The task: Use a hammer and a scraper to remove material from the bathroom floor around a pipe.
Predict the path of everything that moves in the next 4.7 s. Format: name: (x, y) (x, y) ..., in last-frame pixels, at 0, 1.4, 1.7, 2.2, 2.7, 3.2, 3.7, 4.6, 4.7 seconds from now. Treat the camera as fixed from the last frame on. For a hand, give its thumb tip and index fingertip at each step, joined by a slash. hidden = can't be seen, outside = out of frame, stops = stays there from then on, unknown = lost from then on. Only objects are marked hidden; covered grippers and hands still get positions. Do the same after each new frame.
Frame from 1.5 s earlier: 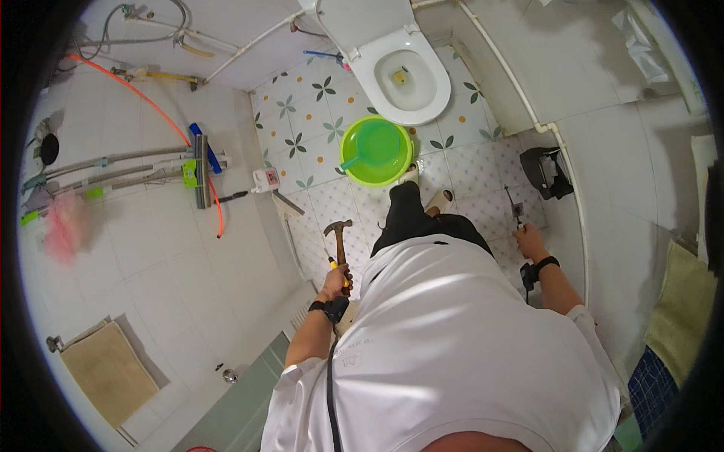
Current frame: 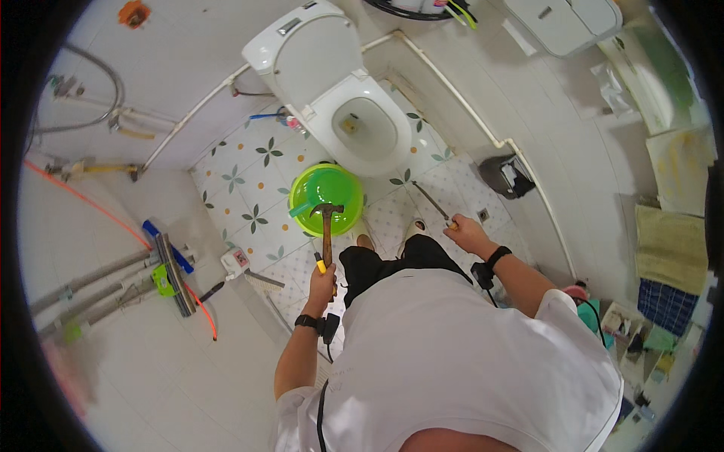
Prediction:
claw hammer with wooden handle: (327, 242) (432, 213) (446, 219) (495, 259) (532, 356) (519, 376) (515, 371) (509, 382) (509, 382)
yellow and black screwdriver: (319, 261) (400, 216) (413, 213) (464, 238) (523, 332) (516, 360) (508, 358) (484, 238) (475, 233)
long thin metal scraper: (433, 203) (492, 251) (471, 287) (471, 304) (473, 342) (452, 357) (453, 357) (480, 330) (483, 327)
left hand: (334, 265)/(332, 270) (404, 232)/(395, 235) (412, 229)/(403, 229) (457, 253)/(450, 251) (513, 340)/(509, 335) (506, 367)/(502, 362) (502, 363)/(499, 352) (482, 251)/(473, 249) (474, 245)/(465, 246)
right hand: (445, 231)/(454, 224) (482, 273)/(482, 277) (457, 306)/(457, 310) (455, 321)/(455, 324) (455, 355)/(453, 356) (435, 367)/(431, 367) (435, 365)/(431, 367) (462, 346)/(459, 351) (467, 343)/(465, 347)

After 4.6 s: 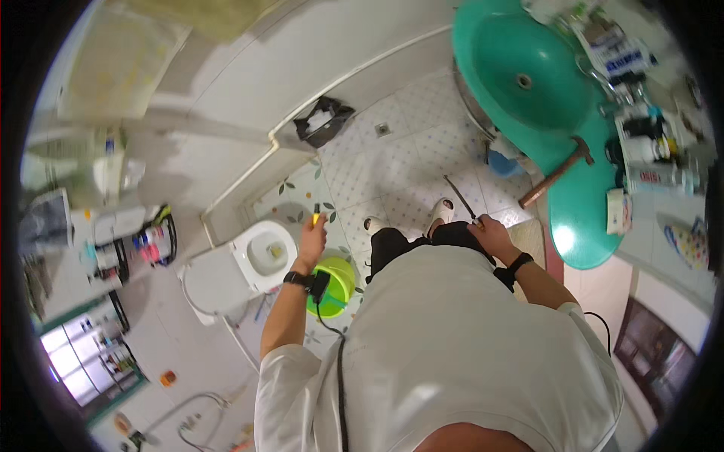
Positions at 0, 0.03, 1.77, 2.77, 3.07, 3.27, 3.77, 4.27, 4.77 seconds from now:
long thin metal scraper: (462, 198) (456, 195) (320, 165) (306, 149) (302, 152) stops
left hand: (329, 215)/(332, 220) (320, 226)/(324, 231) (321, 214)/(319, 216) (319, 224)/(318, 224) stops
right hand: (469, 231)/(481, 230) (464, 225)/(476, 224) (329, 164)/(334, 156) (318, 150)/(320, 144) (315, 151)/(318, 146) stops

